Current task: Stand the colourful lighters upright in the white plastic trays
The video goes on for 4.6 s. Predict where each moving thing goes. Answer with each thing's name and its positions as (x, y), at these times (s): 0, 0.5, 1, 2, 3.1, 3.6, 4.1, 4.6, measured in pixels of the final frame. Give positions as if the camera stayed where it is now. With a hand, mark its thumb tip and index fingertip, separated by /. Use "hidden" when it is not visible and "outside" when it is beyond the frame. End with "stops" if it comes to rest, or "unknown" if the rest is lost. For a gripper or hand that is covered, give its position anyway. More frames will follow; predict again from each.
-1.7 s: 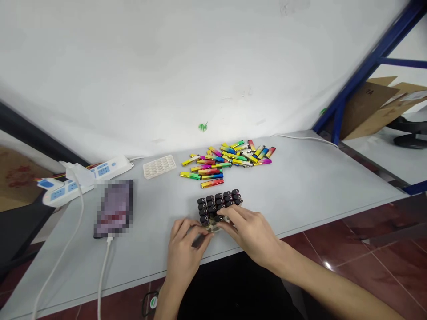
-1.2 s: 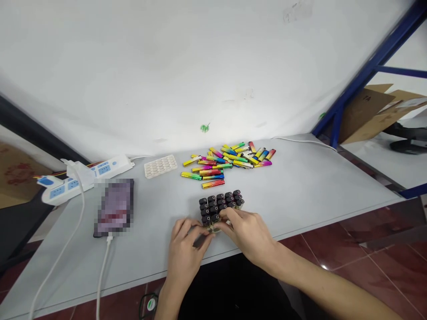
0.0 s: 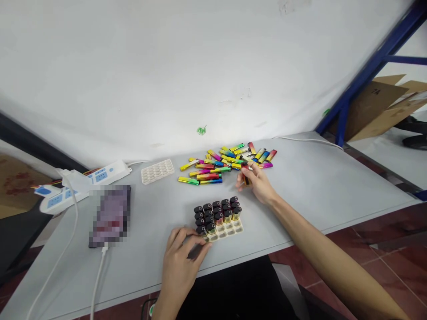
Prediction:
red and yellow lighter: (246, 177) (251, 177) (250, 176) (258, 190) (220, 224) stops
silver and yellow lighter: hidden hidden hidden hidden hidden (253, 166) (257, 172) (260, 172)
right hand: (242, 169)/(244, 170) (249, 165)/(252, 181) (248, 165)/(251, 181) (259, 190)/(262, 183) (240, 196)/(245, 199) (252, 171)/(251, 166) (259, 161)/(257, 164) (260, 159)/(259, 178)

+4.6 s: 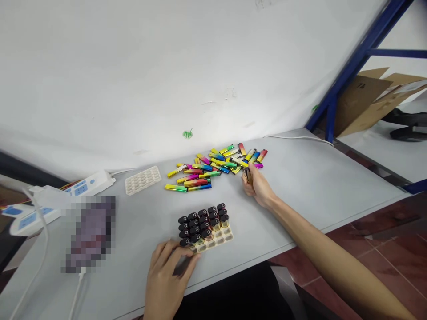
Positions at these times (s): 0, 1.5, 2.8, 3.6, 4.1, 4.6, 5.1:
silver and yellow lighter: (249, 176) (245, 188) (218, 232) stops
red and yellow lighter: (195, 182) (195, 182) (196, 183) (238, 173) (238, 177) (237, 178) (232, 188)
right hand: (248, 162)/(248, 183) (241, 186)/(244, 186) (206, 189)/(206, 179) (238, 160)/(237, 176) (237, 166)/(238, 181) (236, 167)/(238, 182) (230, 182)/(233, 186)

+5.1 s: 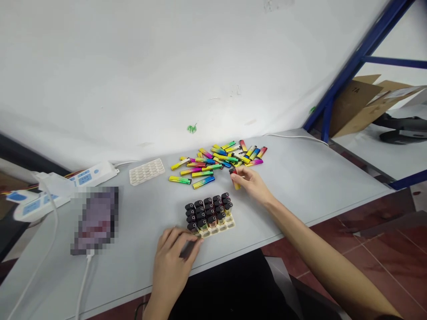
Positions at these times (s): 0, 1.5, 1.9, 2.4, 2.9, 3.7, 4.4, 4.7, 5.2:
red and yellow lighter: (235, 179) (231, 215) stops
blue and yellow lighter: (204, 181) (204, 181) (205, 182) (235, 167) (238, 168) (235, 169) (213, 225) (195, 235) (192, 233)
left hand: (199, 240)/(196, 242) (199, 240)/(196, 242) (199, 240)/(196, 242) (198, 240)/(196, 242) (199, 240)/(196, 242) (198, 239)/(195, 242) (197, 241)/(191, 245) (198, 240)/(190, 234) (196, 240)/(190, 233)
right hand: (233, 173)/(236, 177) (238, 184)/(243, 196) (213, 185)/(212, 179) (233, 158)/(234, 164) (236, 159)/(239, 174) (236, 158)/(231, 172) (220, 233)/(221, 214) (200, 246)/(201, 236) (216, 196)/(216, 192)

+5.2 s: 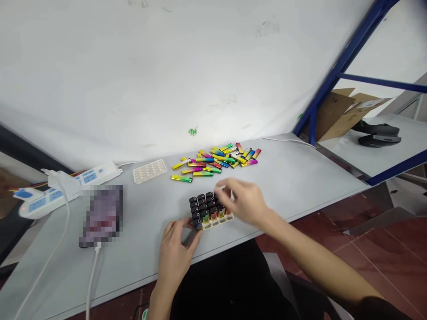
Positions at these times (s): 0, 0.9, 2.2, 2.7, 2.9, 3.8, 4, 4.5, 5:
silver and yellow lighter: hidden (240, 157) (239, 164) (241, 164) (241, 165) (239, 166) (233, 189) (206, 221) (206, 221)
right hand: (217, 188)/(217, 186) (237, 155)/(238, 158) (239, 153)/(240, 169) (240, 153)/(242, 168) (239, 157)/(241, 169) (240, 161)/(242, 162) (239, 190)/(240, 179) (213, 227)/(213, 223) (216, 225)/(212, 228)

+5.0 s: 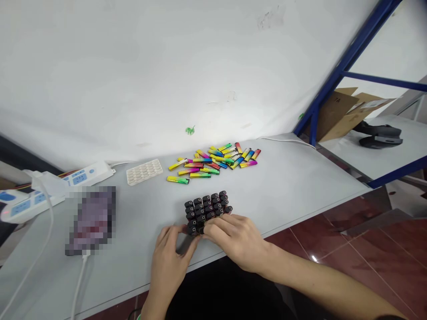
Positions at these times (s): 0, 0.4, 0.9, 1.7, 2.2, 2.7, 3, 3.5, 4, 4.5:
magenta and yellow lighter: (249, 164) (249, 164) (249, 164) (252, 166) (247, 153) (244, 161) (247, 163) (246, 163) (242, 163) (242, 181)
right hand: (212, 232)/(208, 236) (210, 235)/(206, 237) (204, 234)/(203, 229) (255, 167)/(254, 163) (245, 147)/(246, 152) (250, 148)/(240, 162) (246, 152)/(248, 167) (246, 153)/(247, 168) (245, 152)/(239, 164) (245, 181)/(246, 175)

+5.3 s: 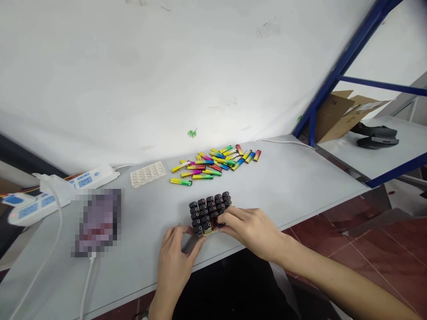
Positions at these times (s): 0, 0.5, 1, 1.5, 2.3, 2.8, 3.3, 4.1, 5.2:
blue and yellow lighter: (250, 157) (250, 157) (251, 165) (249, 162) (254, 163) (254, 164) (245, 160) (233, 220) (225, 218)
right hand: (221, 228)/(221, 225) (242, 163)/(240, 163) (251, 166)/(252, 162) (250, 156)/(245, 161) (255, 154)/(258, 167) (254, 154)/(257, 167) (245, 160)/(246, 168) (237, 226)/(233, 218) (234, 210)/(243, 215)

